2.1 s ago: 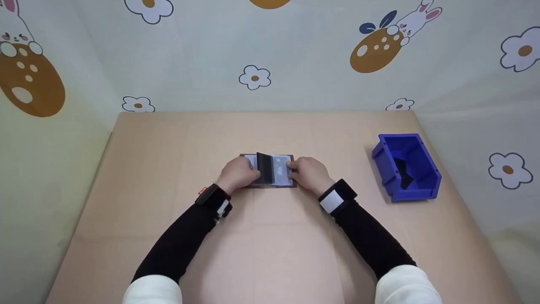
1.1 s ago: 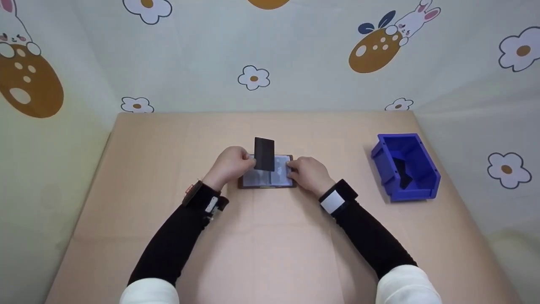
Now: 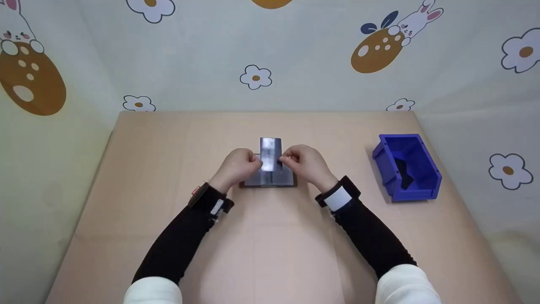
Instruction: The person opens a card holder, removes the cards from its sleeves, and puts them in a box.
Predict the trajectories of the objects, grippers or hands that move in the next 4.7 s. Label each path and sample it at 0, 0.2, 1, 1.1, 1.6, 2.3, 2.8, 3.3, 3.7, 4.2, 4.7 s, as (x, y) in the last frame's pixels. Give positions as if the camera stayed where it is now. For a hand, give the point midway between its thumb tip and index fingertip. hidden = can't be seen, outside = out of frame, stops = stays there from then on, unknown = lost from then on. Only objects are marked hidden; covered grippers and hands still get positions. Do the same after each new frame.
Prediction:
plain black card: (271, 155) (273, 155) (298, 149) (307, 146) (362, 136) (410, 149) hidden hidden hidden hidden hidden
left hand: (251, 168) (254, 168) (245, 172) (241, 174) stops
right hand: (279, 162) (280, 162) (306, 156) (315, 154) (370, 144) (420, 156) (417, 154) (400, 145) (363, 143) (324, 150) (297, 164)

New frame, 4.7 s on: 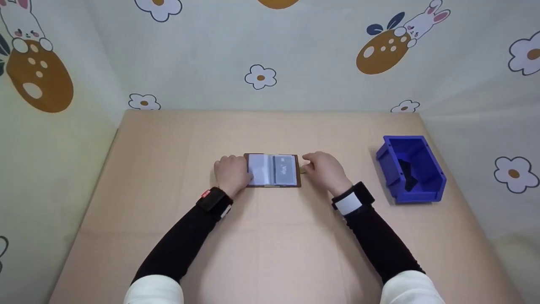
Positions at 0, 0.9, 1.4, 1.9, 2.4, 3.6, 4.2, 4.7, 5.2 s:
left hand: (242, 175) (242, 175) (242, 175) (243, 176) (242, 176) (269, 182) (267, 178) (260, 179) (246, 174)
right hand: (301, 164) (290, 175) (284, 175) (279, 176) stops

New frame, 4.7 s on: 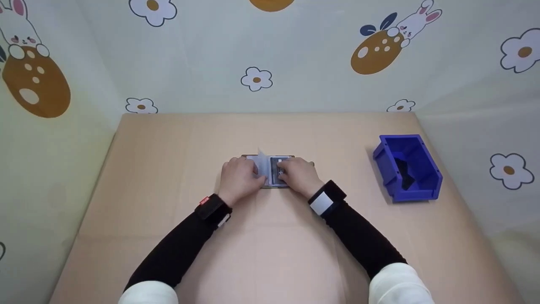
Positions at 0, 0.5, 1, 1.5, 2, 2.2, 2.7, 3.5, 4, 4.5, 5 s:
left hand: (257, 180) (244, 176) (239, 178) (240, 178) (239, 175) (239, 175) (237, 175) (238, 175) (238, 174) (255, 174) (263, 177)
right hand: (276, 177) (276, 177) (276, 177) (277, 178) (277, 177) (277, 176) (285, 169) stops

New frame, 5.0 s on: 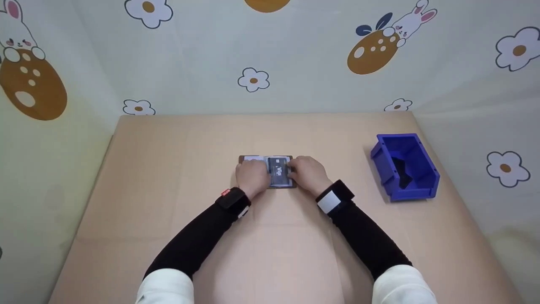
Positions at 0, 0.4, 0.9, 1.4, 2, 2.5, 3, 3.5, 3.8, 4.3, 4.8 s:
black VIP card: (278, 171) (278, 172) (278, 171) (278, 171) (272, 171) (265, 166) (261, 157) (259, 151) (260, 152) (268, 157) (273, 157)
left hand: (261, 178) (262, 179) (263, 180) (263, 180) (255, 180) (249, 177) (243, 169) (240, 163) (244, 165) (251, 168) (254, 169)
right hand: (285, 174) (285, 174) (285, 174) (285, 174) (285, 174) (285, 175) (285, 174) (285, 174) (288, 165) (279, 160) (278, 163)

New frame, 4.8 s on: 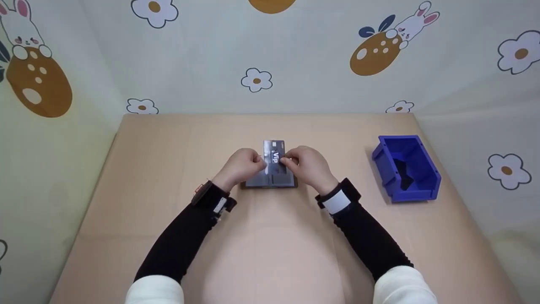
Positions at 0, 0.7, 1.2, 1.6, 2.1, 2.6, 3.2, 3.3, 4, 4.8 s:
black VIP card: (275, 157) (278, 156) (309, 145) (356, 137) (403, 143) (412, 156) hidden hidden hidden hidden
left hand: (257, 169) (262, 170) (244, 174) (243, 177) stops
right hand: (281, 163) (285, 161) (317, 149) (364, 139) (412, 147) (424, 159) (409, 151) (401, 148) (345, 147) (301, 166)

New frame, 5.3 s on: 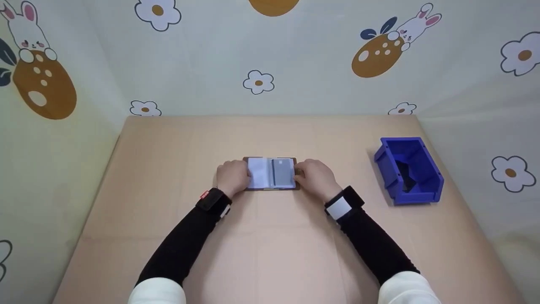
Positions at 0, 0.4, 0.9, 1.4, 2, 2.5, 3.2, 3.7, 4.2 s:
left hand: (242, 181) (242, 181) (242, 182) (243, 181) (242, 181) (246, 179) (268, 183) (266, 181) (261, 182)
right hand: (291, 177) (288, 177) (287, 179) (284, 181) (277, 182) stops

